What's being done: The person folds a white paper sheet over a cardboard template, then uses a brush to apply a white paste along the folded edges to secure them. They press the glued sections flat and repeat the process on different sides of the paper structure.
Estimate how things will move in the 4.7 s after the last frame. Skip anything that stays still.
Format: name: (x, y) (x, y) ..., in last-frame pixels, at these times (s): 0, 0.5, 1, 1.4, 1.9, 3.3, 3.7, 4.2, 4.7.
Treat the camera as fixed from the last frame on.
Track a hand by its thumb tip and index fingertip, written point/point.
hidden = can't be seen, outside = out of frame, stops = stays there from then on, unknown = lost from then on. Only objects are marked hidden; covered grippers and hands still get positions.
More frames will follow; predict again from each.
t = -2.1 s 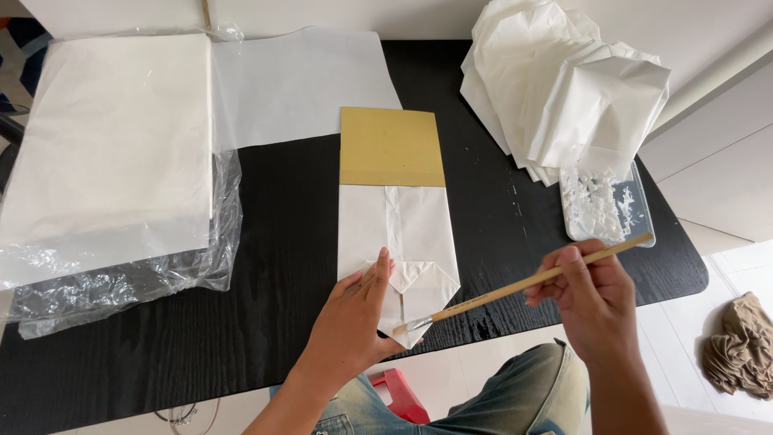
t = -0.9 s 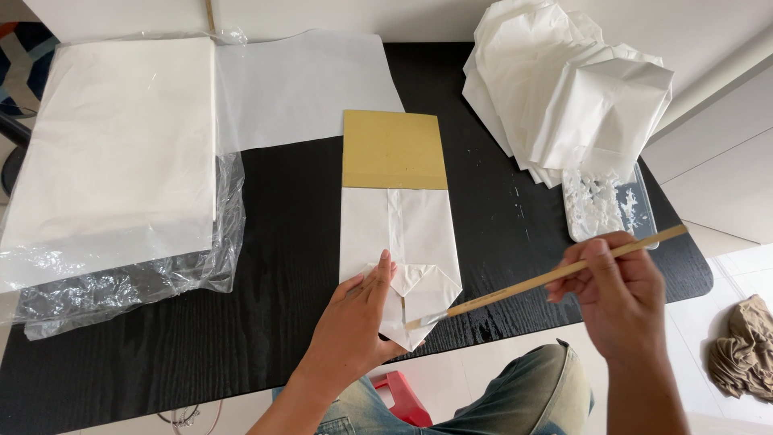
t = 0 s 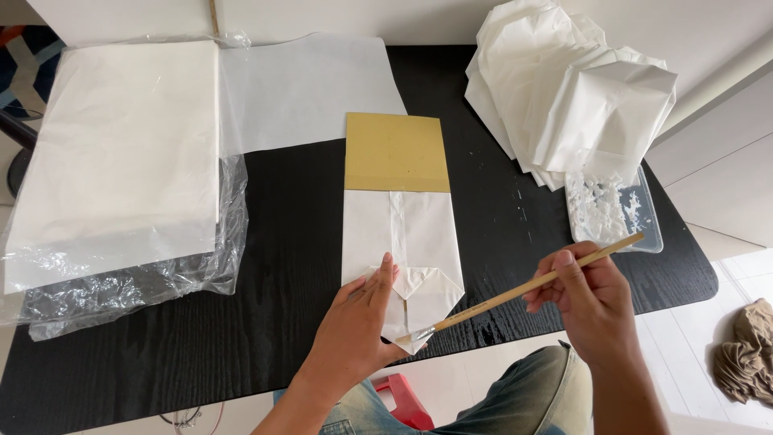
wooden-handled glue brush: (519, 290) (542, 294) (649, 295) (658, 275) (655, 265) (649, 255) stops
folded white paper bag: (402, 261) (402, 262) (403, 260) (405, 255) (401, 251) (385, 301) (385, 305) (386, 293) (385, 286)
yellow cardboard template: (396, 162) (396, 162) (396, 162) (396, 162) (396, 162) (399, 195) (388, 195) (383, 196) (396, 182)
left hand: (415, 345)/(395, 264) (418, 342)/(393, 259) (413, 338)/(394, 257) (419, 331)/(397, 244) (407, 298)/(398, 222) (438, 337)/(378, 282) (443, 350)/(383, 286) (383, 300)/(390, 278) (387, 297)/(388, 271)
right hand: (564, 259)/(551, 270) (594, 266)/(579, 275) (744, 311)/(729, 319) (674, 279)/(672, 280) (648, 270)/(665, 271) (460, 368)/(445, 340) (422, 186)/(429, 165) (402, 159)/(423, 147) (440, 123)/(437, 125)

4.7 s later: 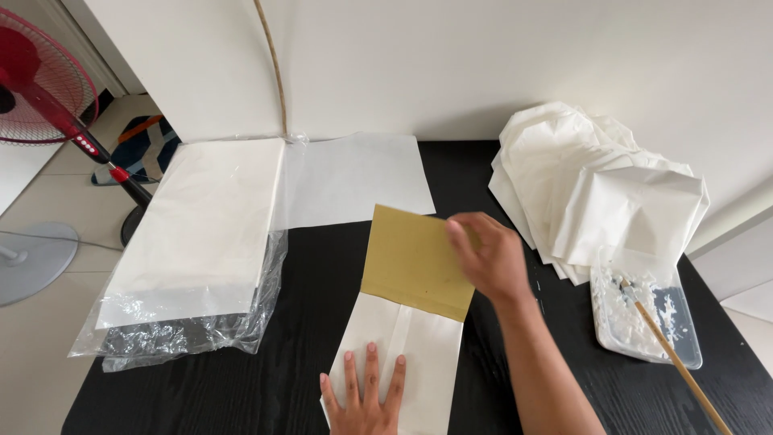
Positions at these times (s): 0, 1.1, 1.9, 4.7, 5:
folded white paper bag: (396, 369) (312, 409) (403, 399) hidden (392, 340)
yellow cardboard template: (418, 268) (395, 354) (436, 320) (414, 316) (438, 282)
left hand: (398, 380)/(399, 354) (422, 428)/(360, 356) (416, 408)/outside unknown
right hand: (451, 225)/(451, 224) (398, 298)/(431, 293) (470, 219)/(494, 264) (418, 263)/(447, 238) (447, 238)/(434, 237)

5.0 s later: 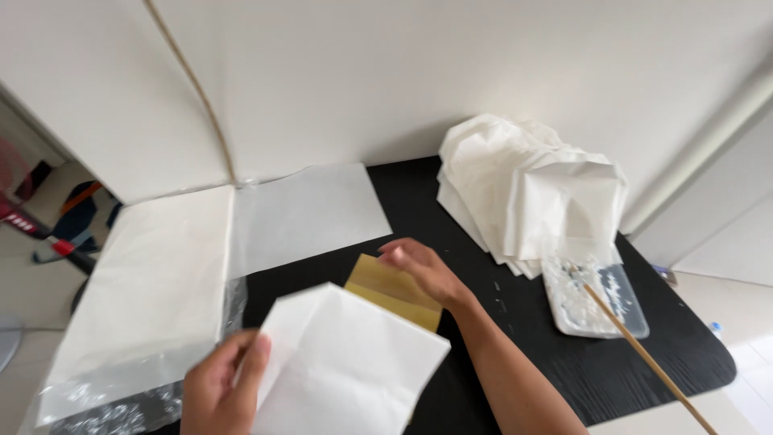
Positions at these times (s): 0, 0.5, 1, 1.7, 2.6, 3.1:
folded white paper bag: (344, 365) (386, 266) (404, 179) (583, 189) (561, 215) (564, 208)
yellow cardboard template: (393, 296) (399, 280) (399, 280) (399, 280) (399, 280) (395, 331)
left hand: (266, 340)/(276, 351) (346, 207)/(340, 211) (367, 175)/(371, 187) (549, 168)/(547, 150) (519, 230)/(506, 230) (404, 317)/(376, 286)
right hand: (393, 253)/(383, 253) (433, 259)/(418, 246) (482, 217)/(433, 220) (429, 223)/(408, 248) (418, 229)/(403, 257) (395, 265)/(398, 259)

